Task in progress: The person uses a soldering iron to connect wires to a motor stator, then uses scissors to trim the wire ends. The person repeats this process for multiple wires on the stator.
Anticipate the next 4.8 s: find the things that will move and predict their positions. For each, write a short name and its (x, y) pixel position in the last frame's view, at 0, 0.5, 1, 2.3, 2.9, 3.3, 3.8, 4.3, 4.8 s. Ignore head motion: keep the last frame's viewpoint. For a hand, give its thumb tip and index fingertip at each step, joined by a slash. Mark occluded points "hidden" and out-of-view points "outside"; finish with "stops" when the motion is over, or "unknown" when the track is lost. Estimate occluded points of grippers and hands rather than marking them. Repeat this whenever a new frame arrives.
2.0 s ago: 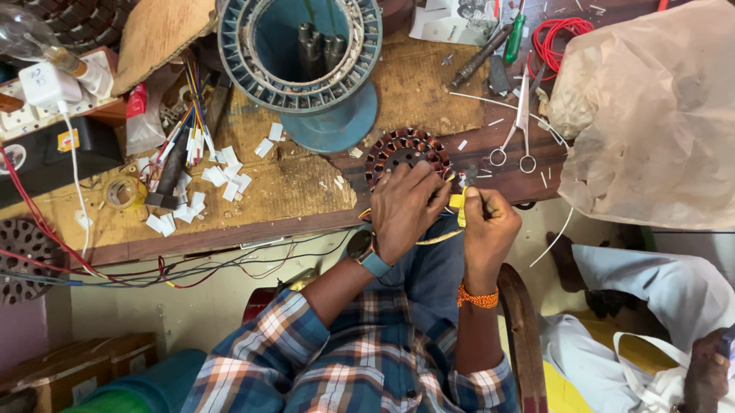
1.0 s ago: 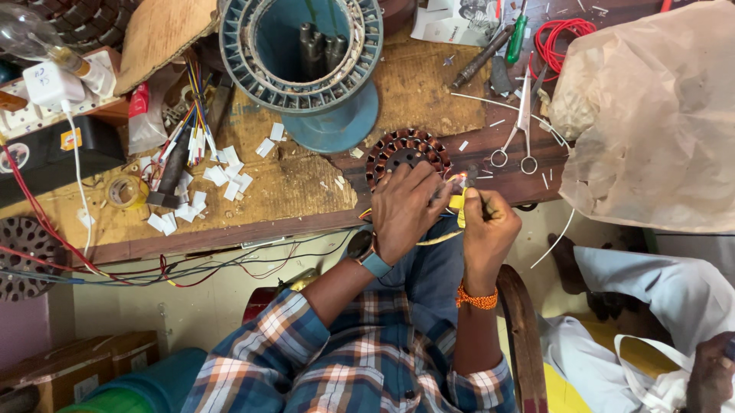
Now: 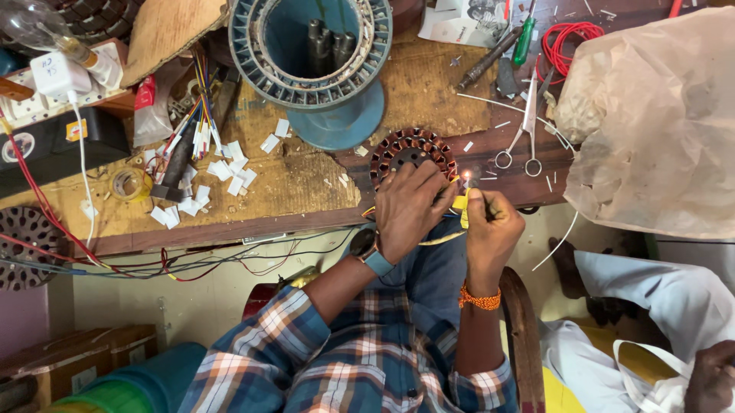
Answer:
yellow-taped soldering tool: (464, 204) (475, 206) (465, 250) (460, 252) (456, 248) (454, 256) (439, 246) (435, 245) (429, 244)
blue stator lead wire: hidden hidden hidden (423, 234) (420, 229) (418, 226) (415, 221) (417, 224) (412, 220)
left hand: (454, 188)/(438, 191) (457, 187)/(444, 185) (420, 254)/(425, 241) (414, 238)/(421, 229) (411, 238)/(421, 227) (412, 227)/(414, 216) (409, 228)/(413, 215) (409, 229)/(409, 220) (404, 225)/(404, 216)
right hand: (472, 192)/(469, 198) (492, 194)/(482, 196) (475, 243)/(472, 239) (454, 244)/(440, 231) (434, 231)/(431, 231) (453, 250)/(453, 225) (444, 244)/(442, 230) (443, 238)/(436, 228) (438, 235)/(430, 227)

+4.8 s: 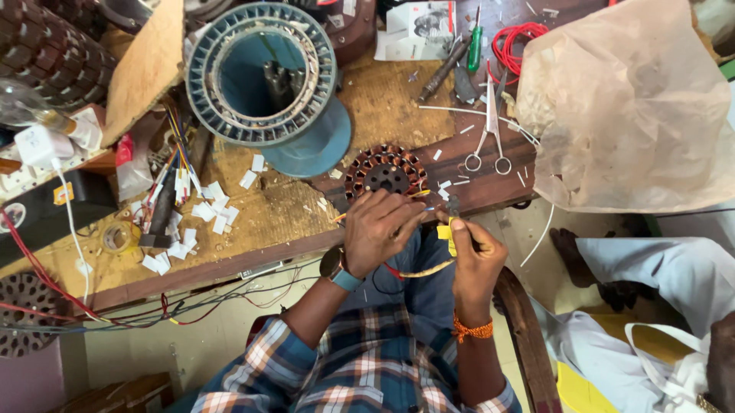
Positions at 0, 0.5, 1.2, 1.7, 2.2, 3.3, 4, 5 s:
yellow-taped soldering tool: (448, 232) (442, 232) (442, 230) (440, 229) (438, 229) (434, 229) stops
left hand: (422, 217)/(421, 207) (419, 218)/(419, 210) (416, 219)/(418, 209) (415, 215)/(416, 207) (415, 215)/(414, 207) (409, 215)/(410, 207) (407, 215)/(408, 209) (405, 215)/(404, 209)
right hand: (455, 222)/(447, 215) (450, 222)/(443, 218) (450, 219)/(442, 219) (447, 217)/(439, 212) (447, 217)/(438, 217) (441, 218)/(434, 217) (439, 219)/(433, 220) (435, 218)/(428, 217)

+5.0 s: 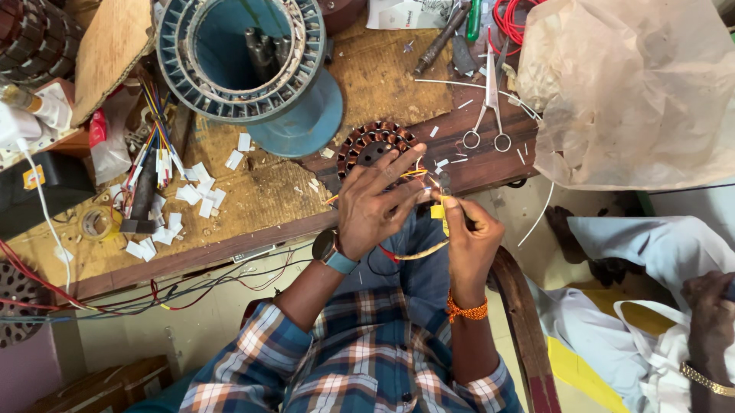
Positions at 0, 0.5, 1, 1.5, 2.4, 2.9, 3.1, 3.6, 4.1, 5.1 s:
yellow-taped soldering tool: (441, 211) (442, 212) (440, 214) (442, 213) (451, 215) (477, 184) (451, 157) (441, 145) (439, 253) hidden
blue stator lead wire: (426, 189) (428, 190) hidden hidden (421, 188) (415, 187) (417, 190) (409, 197) (411, 193) (406, 180)
left hand: (416, 196)/(416, 189) (419, 197)/(418, 189) (415, 195)/(417, 188) (417, 197)/(421, 189) (410, 198)/(413, 189) (410, 196)/(408, 188) (408, 198)/(409, 185) (408, 203)/(407, 191) (408, 200)/(405, 188) (401, 188)/(398, 173)
right hand: (448, 198)/(440, 197) (451, 199)/(442, 204) (449, 199)/(442, 202) (449, 200)/(444, 202) (462, 204)/(451, 201) (488, 172)/(483, 166) (457, 151)/(459, 143) (448, 139)/(448, 128) (504, 160)/(498, 156) (478, 223)/(477, 216)

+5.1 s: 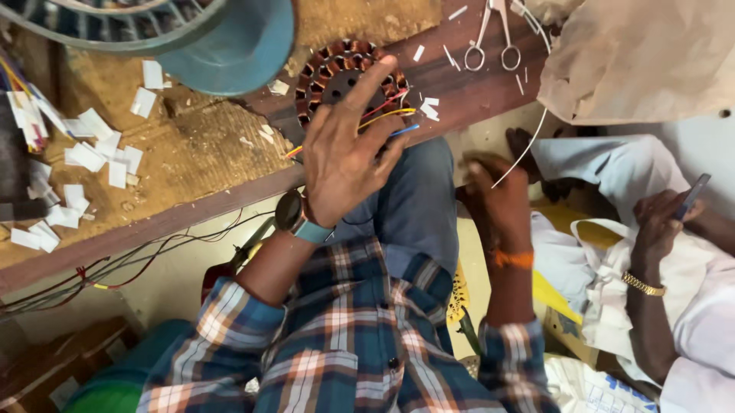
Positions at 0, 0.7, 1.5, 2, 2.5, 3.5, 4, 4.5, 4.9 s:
steel scissors: (495, 9) (495, 9) (495, 9) (495, 9) (501, 52) (425, 180) stops
blue stator lead wire: (404, 131) (411, 142) (412, 150) (411, 152) (407, 150) (422, 151) (424, 158) stops
left hand: (398, 140)/(395, 122) (409, 157)/(411, 136) (406, 161)/(405, 147) (402, 161)/(402, 145) (397, 162)/(401, 141) (424, 161)/(429, 141) (425, 167)/(426, 153) (426, 169)/(428, 155) (428, 177)/(427, 157)
right hand: (472, 168)/(468, 158) (479, 226)/(470, 212) (440, 148)/(445, 142) (520, 53)/(531, 59) (492, 113)/(531, 74) (406, 230)/(420, 185) (413, 225)/(428, 182) (423, 228)/(438, 181) (423, 232)/(436, 187)

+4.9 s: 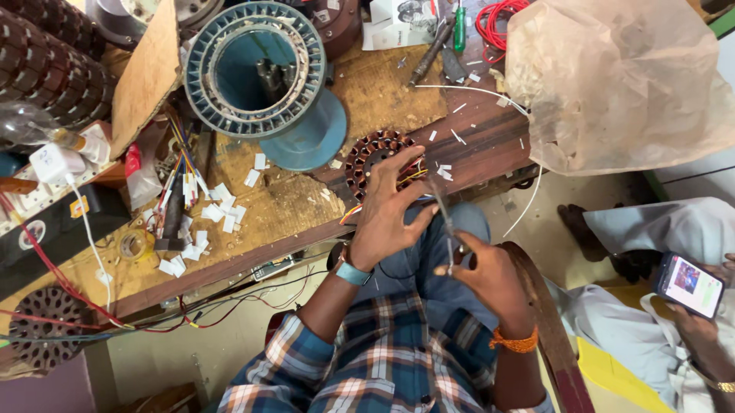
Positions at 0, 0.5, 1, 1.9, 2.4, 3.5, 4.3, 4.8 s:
steel scissors: (448, 225) (492, 163) (467, 141) stops
left hand: (432, 211)/(428, 193) (425, 208)/(425, 191) (425, 200)/(423, 188) (423, 199)/(425, 186) (418, 197)/(423, 188) (421, 204)/(428, 188) (427, 198)/(423, 182) (426, 205)/(429, 185)
right hand: (444, 271)/(456, 234) (495, 204)/(514, 180) (479, 172)/(479, 158) (441, 188)/(436, 188) (437, 192)/(433, 192) (436, 197)/(436, 194) (441, 200)/(439, 197) (479, 191)/(472, 184)

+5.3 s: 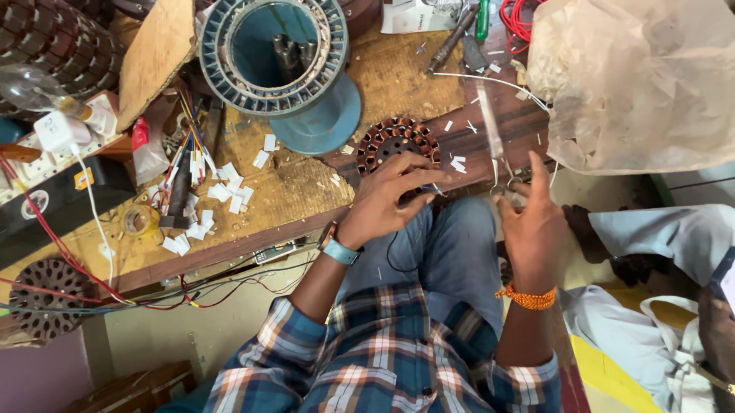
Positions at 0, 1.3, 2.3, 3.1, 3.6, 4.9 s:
steel scissors: (495, 147) (432, 256) (435, 249) (500, 220) (507, 135) (505, 124)
blue stator lead wire: (428, 188) (430, 189) (426, 189) (425, 179) (428, 184) (440, 172)
left hand: (429, 201)/(439, 181) (427, 193)/(430, 181) (427, 196)/(428, 188) (422, 194)/(437, 171) (437, 194)/(439, 182) (443, 176)/(441, 167)
right hand: (498, 200)/(534, 156) (431, 318)/(410, 290) (441, 303)/(413, 287) (474, 267)/(474, 249) (515, 169)/(524, 158) (465, 168)/(464, 160)

